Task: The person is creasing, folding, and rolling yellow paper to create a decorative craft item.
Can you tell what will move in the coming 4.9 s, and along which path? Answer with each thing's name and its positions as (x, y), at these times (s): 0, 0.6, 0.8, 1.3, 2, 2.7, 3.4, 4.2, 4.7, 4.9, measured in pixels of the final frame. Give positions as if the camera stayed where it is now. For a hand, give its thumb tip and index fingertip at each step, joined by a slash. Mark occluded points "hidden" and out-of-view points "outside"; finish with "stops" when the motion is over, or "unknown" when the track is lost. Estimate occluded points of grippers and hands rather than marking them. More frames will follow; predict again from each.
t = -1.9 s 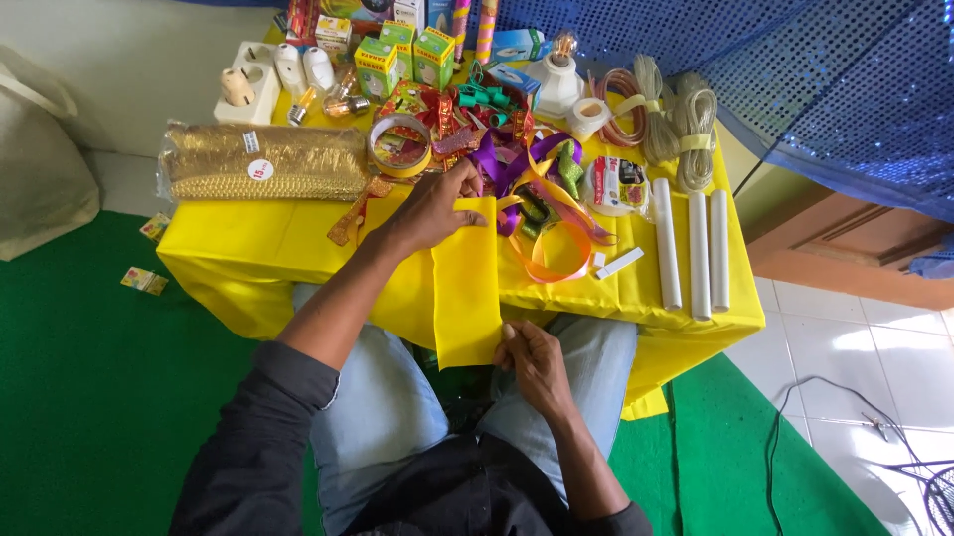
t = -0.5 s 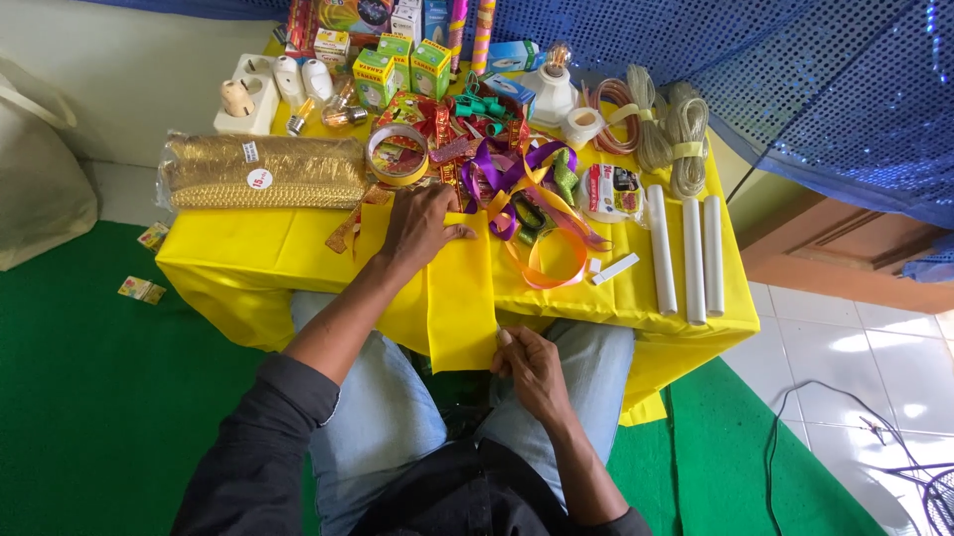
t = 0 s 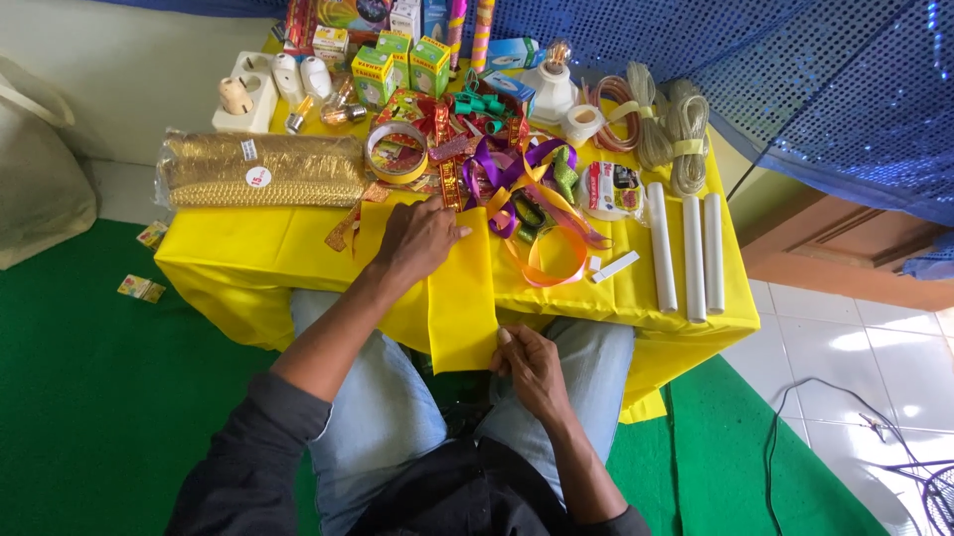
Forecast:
large yellow paper sheet: (410, 295) (401, 275) stops
left hand: (464, 231)/(449, 239) (480, 281)/(458, 238) (489, 295)/(465, 233) (484, 295)/(468, 238) (483, 294)/(470, 238) (483, 292)/(472, 239) (489, 290)/(477, 239) (495, 291)/(485, 237) stops
right hand: (503, 333)/(488, 337) (502, 334)/(487, 336) (500, 333)/(487, 336) (504, 333)/(492, 333) (508, 334)/(494, 331) (506, 333)/(497, 318) (504, 331)/(492, 328) stops

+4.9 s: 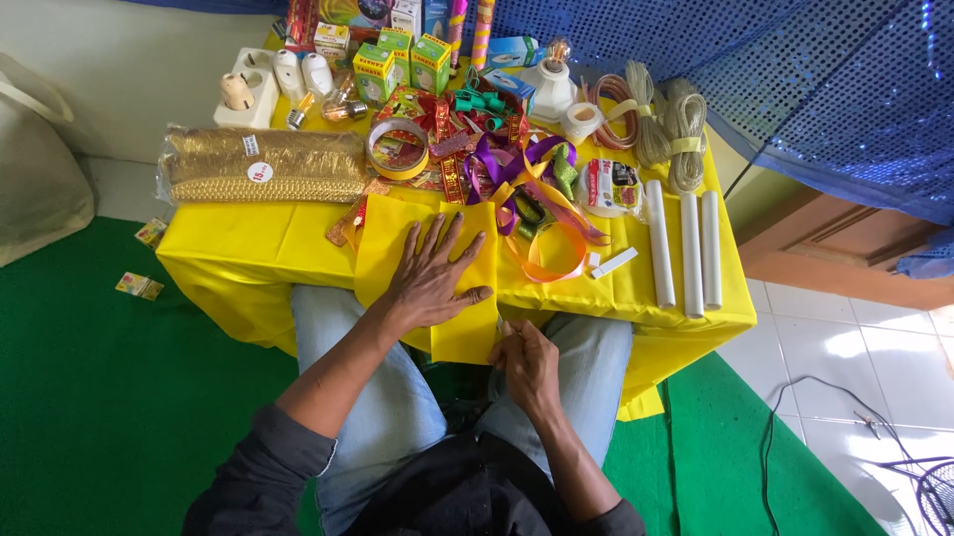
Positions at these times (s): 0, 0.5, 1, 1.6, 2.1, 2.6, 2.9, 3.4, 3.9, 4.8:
thin metal cutter blade: (502, 322) (503, 318) (502, 316) (503, 315) (503, 312) (504, 301) (503, 296) (502, 299) (502, 288) (501, 266)
right hand: (507, 326)/(495, 326) (511, 324)/(498, 328) (510, 318)/(495, 325) (513, 319)/(495, 327) (512, 317)/(496, 326) (507, 302)/(495, 306) (507, 296)/(494, 302) (511, 300)/(497, 306) (509, 283)/(495, 292) (513, 266)/(499, 265)

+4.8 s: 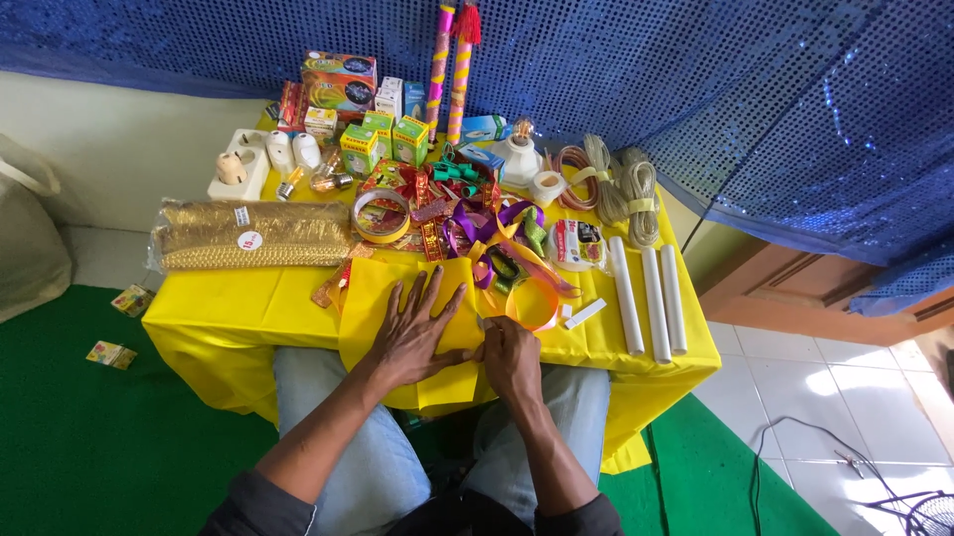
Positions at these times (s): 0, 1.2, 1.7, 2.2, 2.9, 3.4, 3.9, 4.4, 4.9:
thin metal cutter blade: (481, 322) hidden hidden hidden (471, 251) (599, 279) (601, 292) (604, 306) (604, 306)
right hand: (493, 321)/(479, 320) (484, 295)/(471, 299) (487, 289)/(472, 296) (489, 278)/(473, 292) (487, 260)/(475, 260) (614, 300)/(605, 293) (622, 298)/(613, 309) (527, 315)/(525, 313) (465, 328)/(475, 323)

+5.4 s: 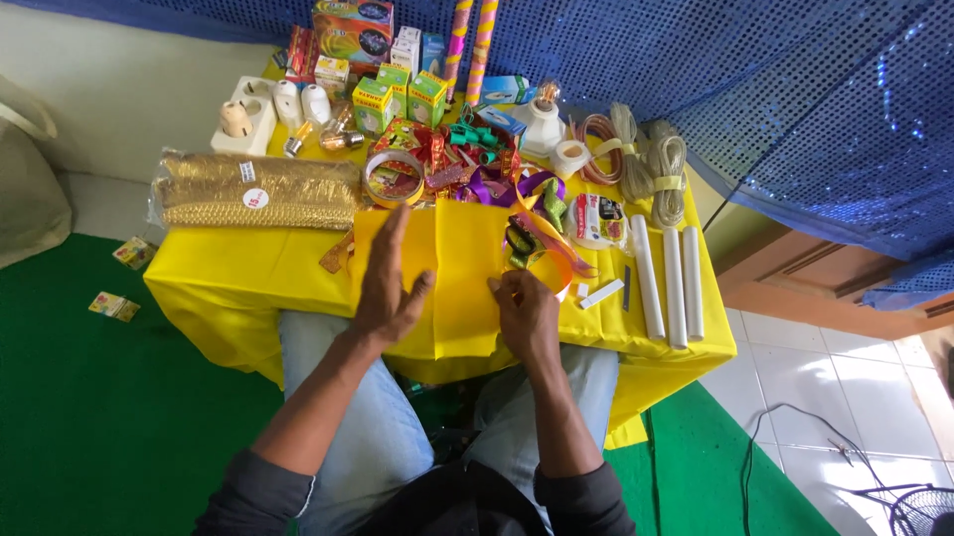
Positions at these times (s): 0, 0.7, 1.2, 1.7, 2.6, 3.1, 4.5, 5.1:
narrow yellow paper strip: (468, 280) (484, 236) (471, 261) (460, 241) (454, 244) (437, 248) (436, 258) (423, 241)
large yellow paper sheet: (408, 283) (425, 241) stops
white plastic pipe: (647, 277) (647, 277) (647, 277) (647, 277) (658, 218) (452, 218) (439, 225) (428, 229)
left hand: (429, 275)/(406, 205) (423, 270)/(412, 237) (465, 241)/(459, 217) (446, 230)/(441, 217) (434, 217)/(430, 224) (419, 212)/(406, 216) (440, 209)/(426, 193) (398, 175)/(386, 151)
right hand: (492, 277)/(497, 286) (505, 227)/(514, 227) (486, 238)/(493, 243) (591, 261)/(590, 254) (649, 253)/(662, 240) (467, 258)/(472, 242) (484, 261)/(480, 253) (475, 276)/(475, 257)

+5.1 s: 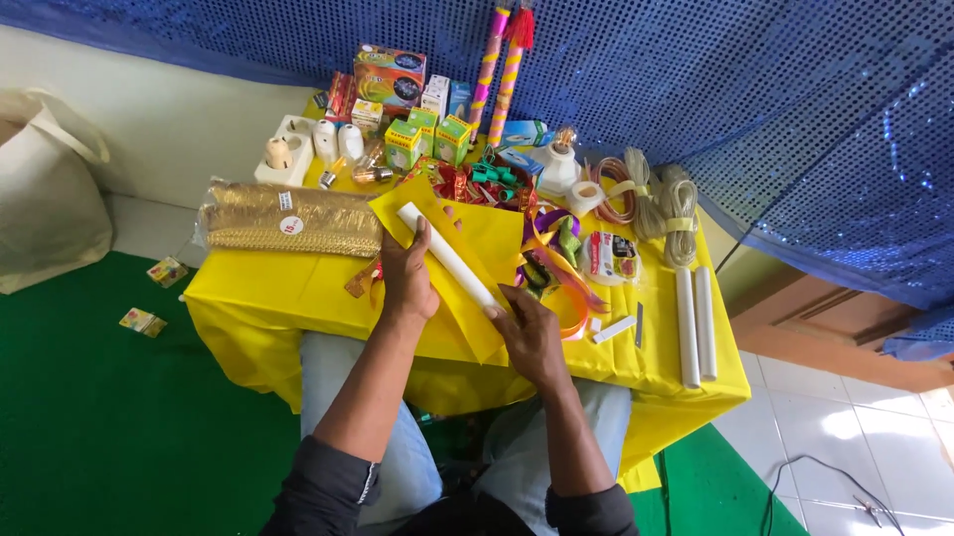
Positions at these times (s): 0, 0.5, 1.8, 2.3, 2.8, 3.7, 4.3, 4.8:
white plastic pipe: (450, 261) (474, 264) (453, 261) (434, 265) (432, 269) (454, 271) (440, 272) (438, 272)
left hand: (423, 210)/(413, 189) (389, 229)/(442, 214) (430, 243)/(449, 224) (408, 249)/(437, 248) (411, 249)/(439, 260) (441, 282)/(475, 264) (427, 243)/(458, 245) (422, 238)/(456, 250)
right hand: (491, 307)/(491, 289) (520, 300)/(503, 290) (483, 336)/(491, 311) (475, 332)/(479, 319) (482, 330)/(478, 327) (475, 343)/(479, 334) (477, 337)/(472, 321) (473, 339)/(467, 319)

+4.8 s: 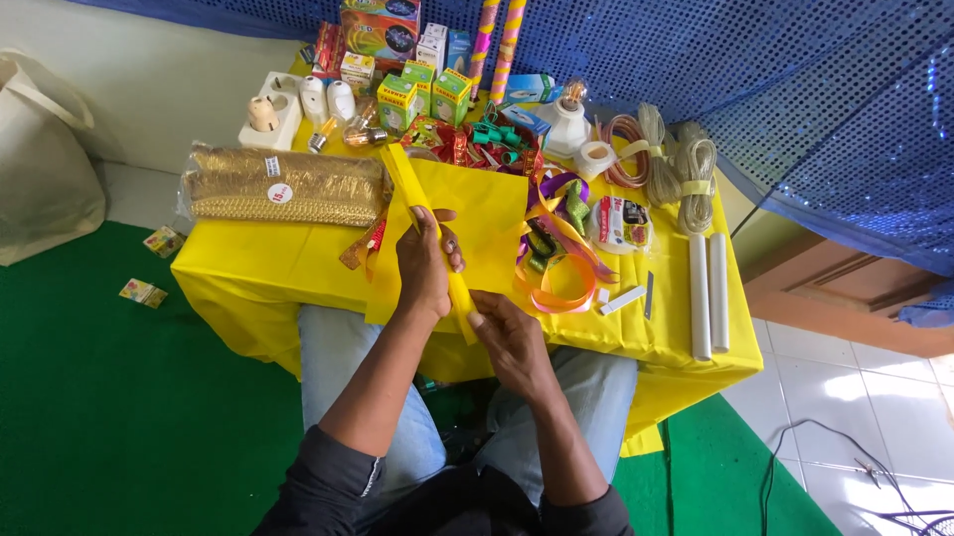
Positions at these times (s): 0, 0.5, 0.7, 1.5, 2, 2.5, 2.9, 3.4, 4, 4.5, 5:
narrow yellow paper strip: (432, 241) (429, 242) (418, 244) (426, 240) (434, 233) (453, 226) (449, 225) (464, 214) (515, 241) (515, 254) (524, 263)
white plastic pipe: (432, 244) (430, 245) (420, 247) (428, 243) (436, 237) (458, 229) (452, 228) (467, 218) (515, 241) (515, 254) (524, 263)
left hand: (417, 206)/(454, 218) (404, 202)/(447, 222) (391, 205)/(433, 224) (392, 215)/(439, 235) (408, 218)/(455, 220) (450, 235)/(468, 221) (465, 236)/(466, 222) (470, 232)/(468, 199) (501, 253)/(509, 232) (506, 262)/(522, 239) (504, 275)/(520, 259)
right hand: (473, 313)/(467, 292) (470, 318)/(472, 295) (463, 324)/(469, 309) (469, 314)/(483, 303) (477, 310)/(484, 281) (489, 299)/(497, 272) (490, 296)/(497, 269) (474, 300)/(486, 271) (550, 262)/(528, 251) (568, 255)/(551, 248) (541, 268)/(551, 259)

